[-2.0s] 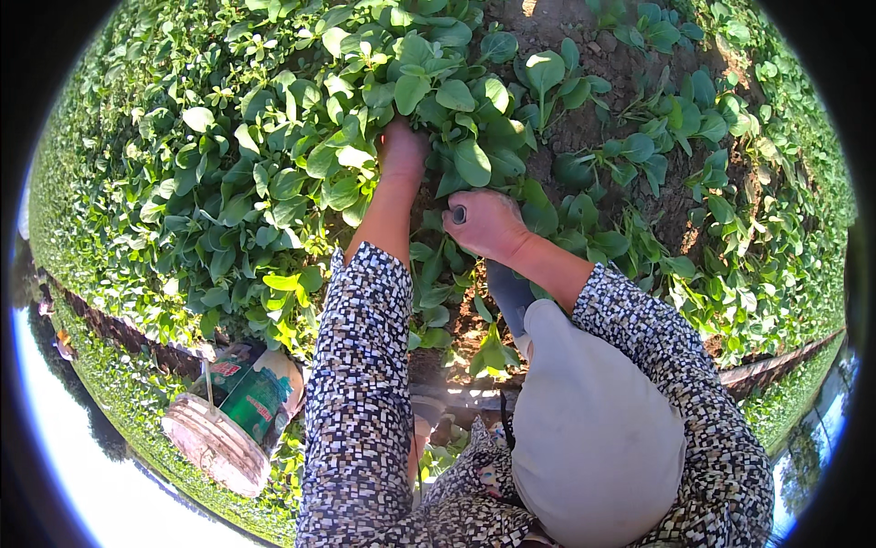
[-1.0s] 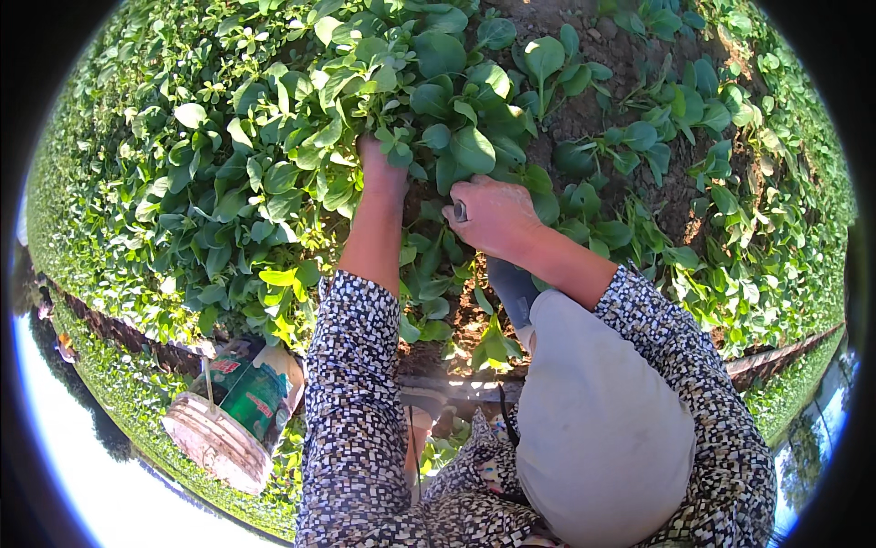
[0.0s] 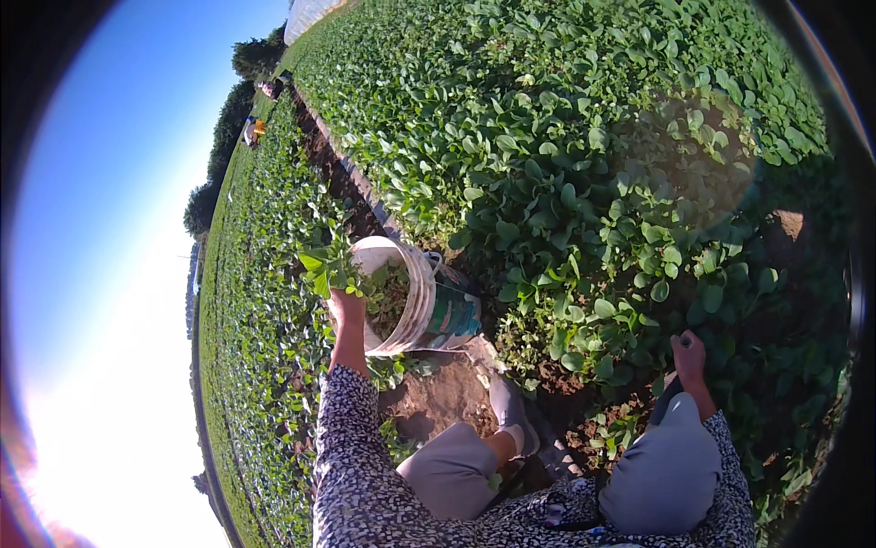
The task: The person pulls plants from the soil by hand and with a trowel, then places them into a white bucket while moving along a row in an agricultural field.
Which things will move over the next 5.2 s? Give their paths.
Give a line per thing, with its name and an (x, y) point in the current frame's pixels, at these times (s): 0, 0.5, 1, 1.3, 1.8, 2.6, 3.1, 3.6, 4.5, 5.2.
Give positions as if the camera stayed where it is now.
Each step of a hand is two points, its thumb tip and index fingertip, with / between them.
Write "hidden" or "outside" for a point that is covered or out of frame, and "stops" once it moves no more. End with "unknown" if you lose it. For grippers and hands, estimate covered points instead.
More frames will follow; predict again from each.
metal hand trowel: (683, 340) (702, 346) (677, 335) (673, 333) (670, 334) (679, 308) (684, 291) (667, 296) (669, 296) (658, 305)
bunch of leafy weeds: hidden hidden hidden hidden hidden (637, 265) (641, 251) (639, 254) (634, 259) (603, 273)
left hand: (365, 280)/(341, 271) (505, 309)/(511, 291) (636, 299)/(635, 278) (627, 302)/(622, 282) (617, 290)/(619, 278) (644, 269)/(647, 259) (639, 258)/(635, 257) (637, 262)/(633, 255) (636, 264)/(634, 250) (608, 269)/(609, 273)
right hand: (674, 337)/(682, 347) (689, 335)/(691, 348) (678, 370)/(688, 375) (667, 339)/(675, 347) (664, 341)/(670, 347) (678, 331)/(685, 342) (675, 311)/(686, 310) (670, 313)/(673, 305) (668, 320)/(667, 313) (658, 331)/(659, 326)

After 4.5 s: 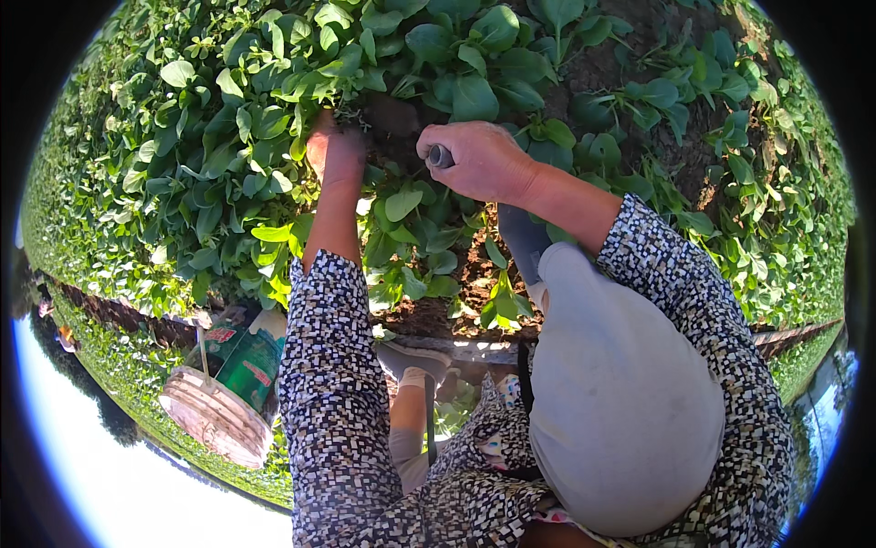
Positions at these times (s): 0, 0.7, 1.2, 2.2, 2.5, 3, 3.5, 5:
metal hand trowel: (413, 134) (406, 161) (411, 163) (400, 171) (389, 164) (349, 164) (359, 165) (396, 193)
bunch of leafy weeds: (345, 119) (326, 168) (318, 160) (307, 200) (305, 203) hidden hidden (307, 181)
left hand: (351, 122)/(337, 109) (327, 161)/(335, 158) (330, 154)/(323, 157) (280, 186)/(290, 174) (296, 193)/(301, 185) (293, 114)/(282, 105) (294, 133)/(287, 124) (328, 191)/(313, 186)
right hand: (439, 165)/(430, 155) (437, 192)/(433, 183) (438, 188)/(431, 185) (422, 192)/(415, 189) (418, 185)/(412, 180) (366, 179)/(359, 174) (385, 185)/(372, 175) (427, 206)/(419, 204)

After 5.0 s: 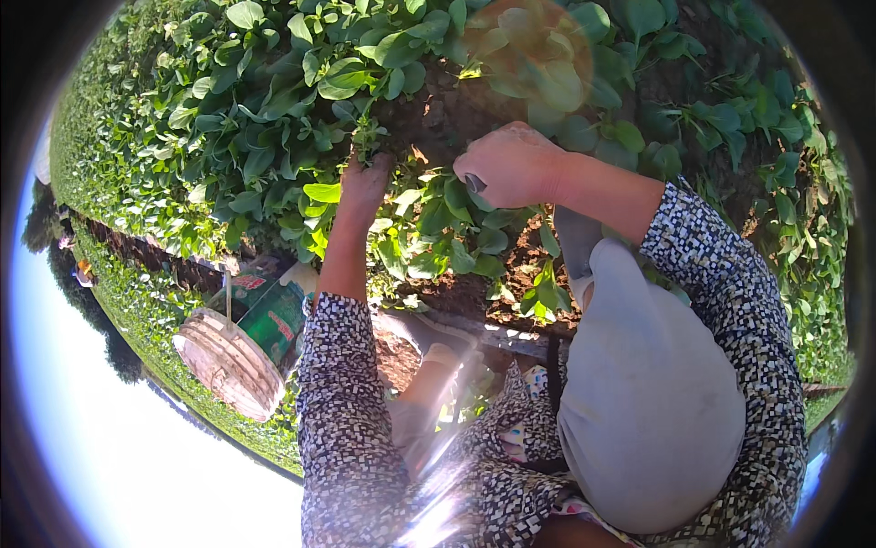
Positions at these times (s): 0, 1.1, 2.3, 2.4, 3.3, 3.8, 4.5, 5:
metal hand trowel: (460, 164) (419, 165) (523, 222) (522, 209) (546, 222) (555, 234) (500, 189) (527, 207)
bunch of leafy weeds: (365, 140) (339, 142) (464, 269) (461, 264) (450, 187) (432, 188) (420, 231) (418, 162)
left hand: (387, 152)/(370, 146) (352, 162)/(336, 150) (490, 264)/(512, 274) (489, 259)/(509, 265) (476, 196)/(471, 194) (453, 203)/(451, 197) (401, 213)/(410, 196) (444, 178)/(412, 174)
right hand: (489, 182)/(481, 180) (440, 181)/(431, 175) (573, 236)/(561, 236) (571, 223)/(558, 224) (567, 245)/(561, 242) (560, 247)/(553, 240) (551, 214)/(545, 213) (588, 245)/(579, 242)

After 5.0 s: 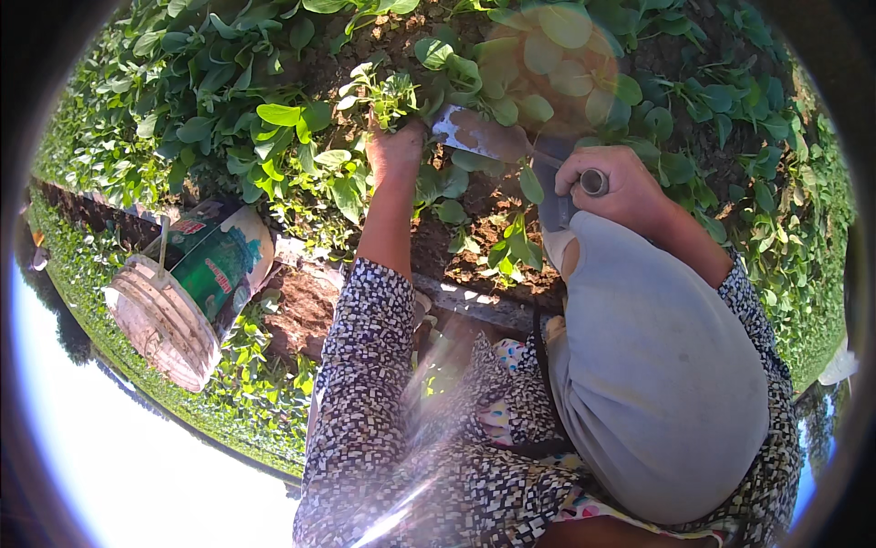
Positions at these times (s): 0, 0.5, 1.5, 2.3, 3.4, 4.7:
metal hand trowel: (512, 144) (519, 168) (532, 159) (553, 125) (536, 121) (483, 142)
bunch of leafy weeds: (387, 101) (319, 146) (386, 83) (429, 144) (345, 116) (137, 308)
left hand: (415, 118)/(378, 116) (314, 148)/(326, 141) (436, 105)/(416, 99) (450, 173)/(449, 158) (357, 115)/(374, 109) (136, 320)/(117, 329)
right hand: (575, 190)/(566, 186) (569, 215)/(563, 204) (575, 201)/(564, 193) (589, 190)/(585, 174) (589, 167)/(579, 167) (558, 165)/(552, 170)

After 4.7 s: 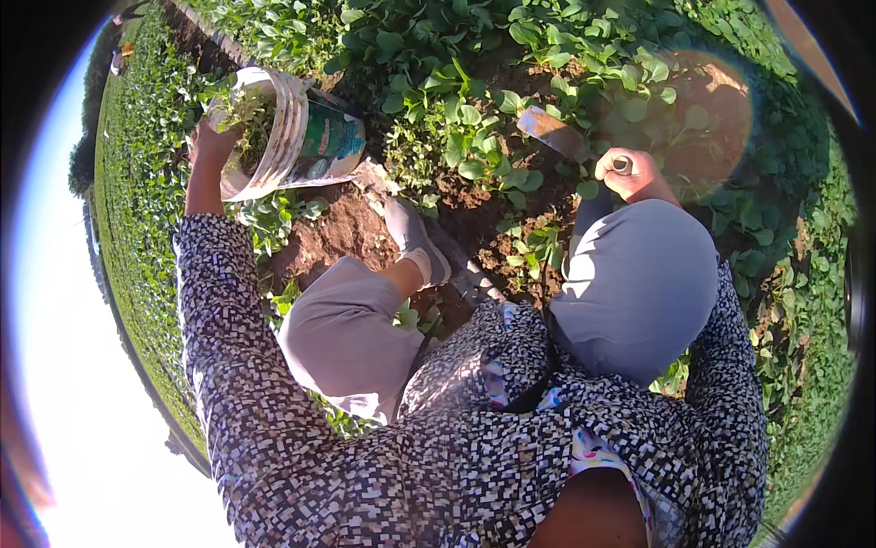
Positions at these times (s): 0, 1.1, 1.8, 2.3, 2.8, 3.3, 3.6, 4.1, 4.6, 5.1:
metal hand trowel: (572, 142) (459, 189) (467, 202) (464, 196) (457, 195) (452, 195) (442, 194) (442, 185) (441, 179) (452, 206)
handful of small weeds: hidden hidden hidden (444, 185) (406, 186) (403, 189) (392, 192) (391, 198) (392, 190) (425, 204)
left hand: (228, 114)/(202, 110) (422, 218)/(426, 195) (431, 200)/(419, 185) (443, 188)/(439, 169) (416, 189)/(419, 184) (414, 194)/(400, 189) (405, 190)/(402, 191) (401, 198)/(391, 197) (401, 192)/(402, 190) (430, 215)/(410, 196)
right hand: (608, 174)/(604, 175) (476, 208)/(491, 204) (481, 225)/(491, 223) (478, 219)/(489, 217) (473, 219)/(482, 219) (470, 221)/(478, 219) (455, 216)/(461, 214) (457, 206)/(465, 204) (462, 201)/(468, 200) (471, 226)/(478, 225)

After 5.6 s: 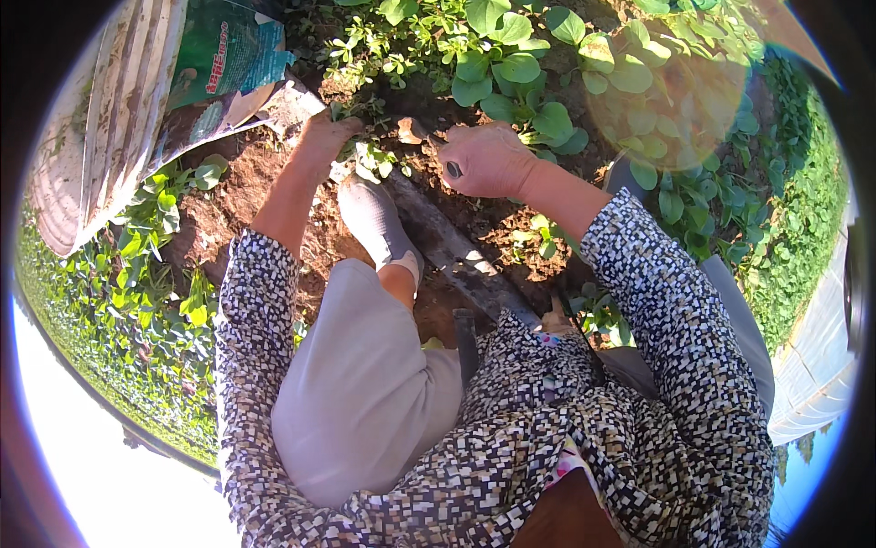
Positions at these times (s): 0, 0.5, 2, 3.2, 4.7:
metal hand trowel: (428, 140) (452, 160) (462, 168) (409, 100) (406, 90)
handful of small weeds: (350, 118) (382, 139) (409, 149) (346, 47) (360, 21)
left hand: (354, 121)/(345, 113) (386, 169)/(391, 143) (392, 158)/(394, 136) (366, 60)/(346, 41) (379, 27)/(367, 8)
right hand: (455, 170)/(461, 167) (482, 194)/(491, 192) (489, 194)/(499, 191) (423, 136)/(438, 140) (396, 107)/(412, 112)

